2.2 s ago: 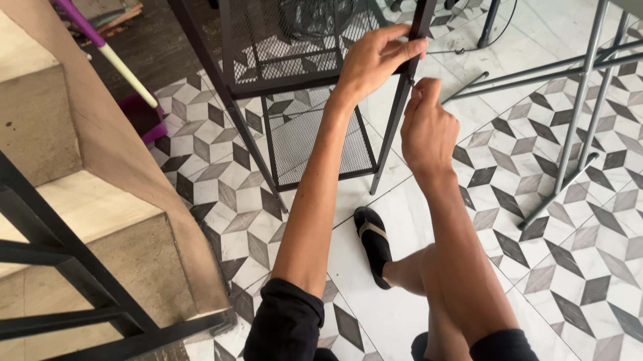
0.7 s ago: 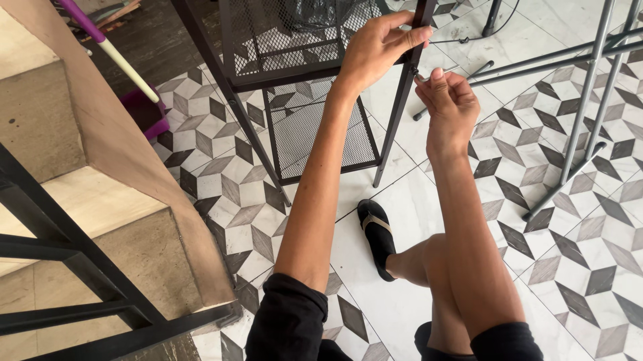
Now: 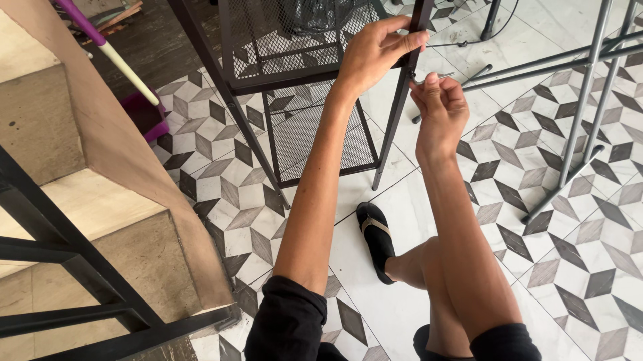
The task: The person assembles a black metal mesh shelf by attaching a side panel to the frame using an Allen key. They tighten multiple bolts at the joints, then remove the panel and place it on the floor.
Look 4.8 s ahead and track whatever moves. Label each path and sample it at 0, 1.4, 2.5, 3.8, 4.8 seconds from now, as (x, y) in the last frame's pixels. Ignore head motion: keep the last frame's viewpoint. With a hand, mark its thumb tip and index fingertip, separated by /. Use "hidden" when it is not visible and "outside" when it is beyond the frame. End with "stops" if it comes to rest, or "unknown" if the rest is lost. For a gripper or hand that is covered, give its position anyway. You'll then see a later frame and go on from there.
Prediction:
black metal shelf frame: (320, 82) (311, 84) (310, 88) (263, 83) (253, 49)
black mesh shelf panel: (304, 40) (291, 41) (295, 35) (239, 29) (249, 73)
small black bolt: (412, 76) (402, 71) hidden (446, 41) hidden
left hand: (428, 41)/(424, 36) (415, 39)/(416, 34) (413, 56)/(410, 40) (362, 41)/(341, 23) (438, 14)/outside
right hand: (436, 77)/(433, 85) (383, 96)/(388, 92) (431, 63)/(416, 63) (452, 48)/(441, 57) outside

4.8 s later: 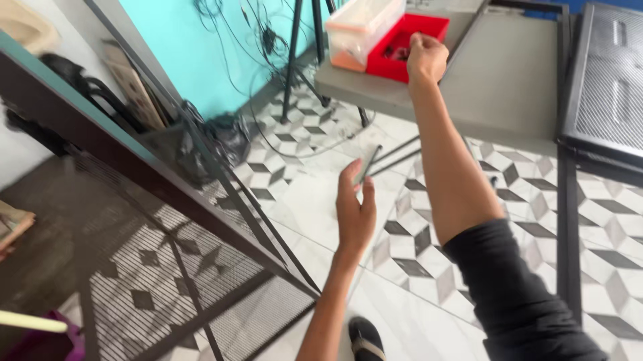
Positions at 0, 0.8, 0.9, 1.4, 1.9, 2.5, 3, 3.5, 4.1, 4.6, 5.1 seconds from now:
black metal shelf frame: (171, 241) (218, 280) (212, 285) (204, 296) (222, 307) (250, 281) (255, 265) (250, 269) (254, 266) (258, 261) (252, 260)
black mesh shelf panel: (166, 271) (194, 237) (186, 242) (163, 259) (194, 268) (222, 240) (240, 223) (236, 230) (238, 226) (241, 220) (230, 215)
silver Allen key: hidden hidden hidden hidden (243, 322) (179, 360) (175, 355) outside outside outside (169, 351)
small black bolt: hidden hidden hidden hidden hidden (166, 357) (165, 352) outside (154, 358) (157, 359) (160, 351)
left hand: (369, 174)/(360, 156) (24, 339)/(75, 299) (9, 349)/(66, 310) outside/(91, 348) (85, 346)/(130, 316) (85, 325)/(127, 280) (164, 280)/(178, 284) (160, 282)/(174, 286) (161, 278)/(179, 281) (160, 275)/(178, 280) (157, 274)/(173, 286)
right hand: (416, 25)/(409, 35) (279, 219)/(287, 217) (278, 224)/(289, 222) (289, 226)/(292, 224) (231, 326)/(239, 313) (185, 358)/(178, 359) outside outside outside outside outside

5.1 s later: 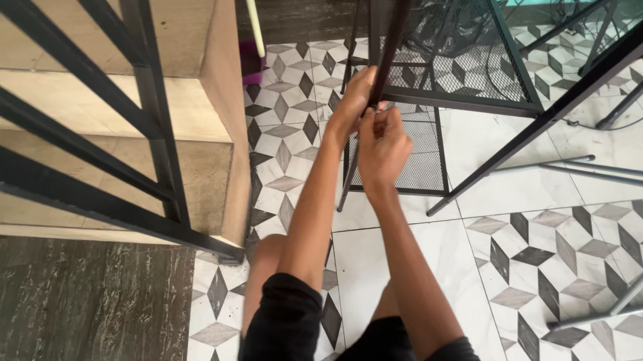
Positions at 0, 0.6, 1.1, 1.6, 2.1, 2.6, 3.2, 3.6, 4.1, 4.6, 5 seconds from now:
black mesh shelf panel: (447, 52) (455, 52) (457, 55) (456, 55) (452, 56) (455, 59) (456, 52) (449, 49) (443, 48) (441, 53) (431, 52)
silver Allen key: (380, 110) (379, 110) (375, 109) (376, 108) (374, 110) (375, 112) (377, 112) (387, 111) (400, 109) (387, 102) (381, 106)
left hand: (377, 63)/(379, 80) (379, 61)/(389, 76) (382, 61)/(394, 74) (379, 60)/(388, 74) (378, 62)/(388, 79) (376, 63)/(381, 81) (377, 60)/(385, 80) (374, 68)/(379, 86) (374, 69)/(381, 82) (374, 68)/(381, 84) (379, 87)/(376, 83)
right hand: (368, 112)/(372, 127) (371, 109)/(376, 125) (367, 108)/(373, 126) (369, 108)/(375, 125) (376, 114)/(373, 134) (377, 108)/(373, 137) (380, 105)/(379, 139) (370, 110)/(395, 137) (378, 96)/(380, 124) (375, 98)/(384, 108) (375, 111)/(366, 107)

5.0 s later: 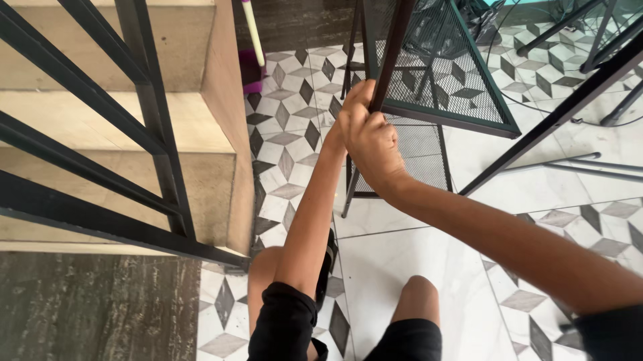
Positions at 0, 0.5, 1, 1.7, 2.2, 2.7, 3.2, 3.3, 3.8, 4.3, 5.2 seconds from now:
black mesh shelf panel: (434, 64) (431, 65) (427, 69) (416, 71) (415, 75) (410, 70) (412, 68) (410, 69) (409, 77) (410, 72) (409, 79)
silver Allen key: (386, 119) (378, 123) (371, 128) (378, 131) (376, 126) (389, 112) (345, 127) (347, 127) (359, 125) (376, 124) (379, 125)
left hand: (382, 100)/(379, 96) (383, 78)/(385, 89) (391, 92)/(393, 92) (375, 84)/(376, 95) (374, 85)/(377, 98) (371, 79)/(375, 89) (378, 89)/(384, 89) (382, 105)/(383, 84) (379, 89)/(382, 90) (377, 80)/(376, 94) (376, 81)/(379, 94)
right hand: (379, 124)/(371, 120) (350, 124)/(360, 121) (356, 121)/(346, 130) (380, 141)/(381, 145) (384, 122)/(379, 143) (378, 110)/(385, 126) (383, 121)/(375, 120) (380, 128)/(371, 118) (341, 119)/(368, 126) (365, 137)/(384, 123) (392, 130)/(380, 139)

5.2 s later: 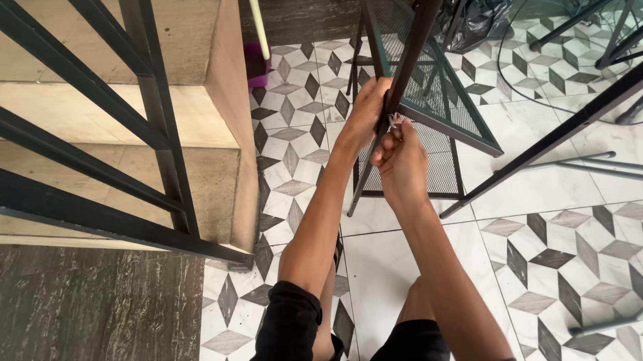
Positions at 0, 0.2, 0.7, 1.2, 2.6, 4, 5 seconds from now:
black mesh shelf panel: (424, 74) (424, 72) (434, 68) (421, 65) (426, 64) (438, 72) (448, 64)
silver Allen key: (392, 122) (414, 119) (388, 122) (362, 125) (418, 114) hidden hidden
right hand: (406, 128)/(393, 137) (407, 107)/(393, 122) (400, 124)/(398, 121) (355, 140)/(375, 124) (424, 118)/(414, 135) (429, 127)/(407, 115) (389, 109)/(406, 109)

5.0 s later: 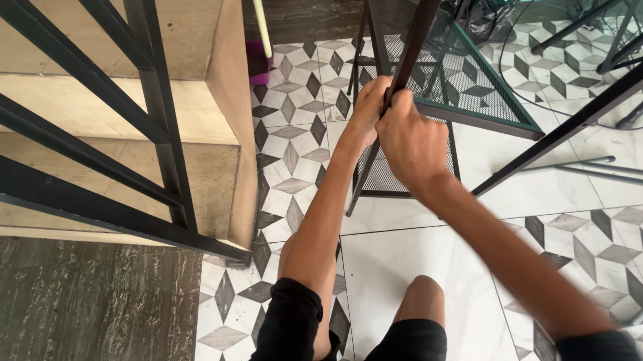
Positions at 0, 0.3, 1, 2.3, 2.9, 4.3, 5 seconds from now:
black metal shelf frame: (434, 110) (437, 112) (440, 113) (445, 115) (445, 116) (447, 112) (449, 112)
black mesh shelf panel: (444, 70) (432, 65) (427, 76) (420, 81) (426, 74) (434, 79) (436, 74)
silver Allen key: hidden hidden (364, 121) (448, 160) hidden (412, 119) hidden
left hand: (389, 78)/(394, 92) (383, 81)/(391, 92) (403, 96)/(403, 91) (399, 80)/(400, 94) stops
right hand: (383, 112)/(399, 112) (393, 125)/(395, 115) (359, 128)/(376, 126) (462, 154)/(447, 159) (479, 135)/(472, 135) (397, 122)/(396, 137) (401, 128)/(407, 133)

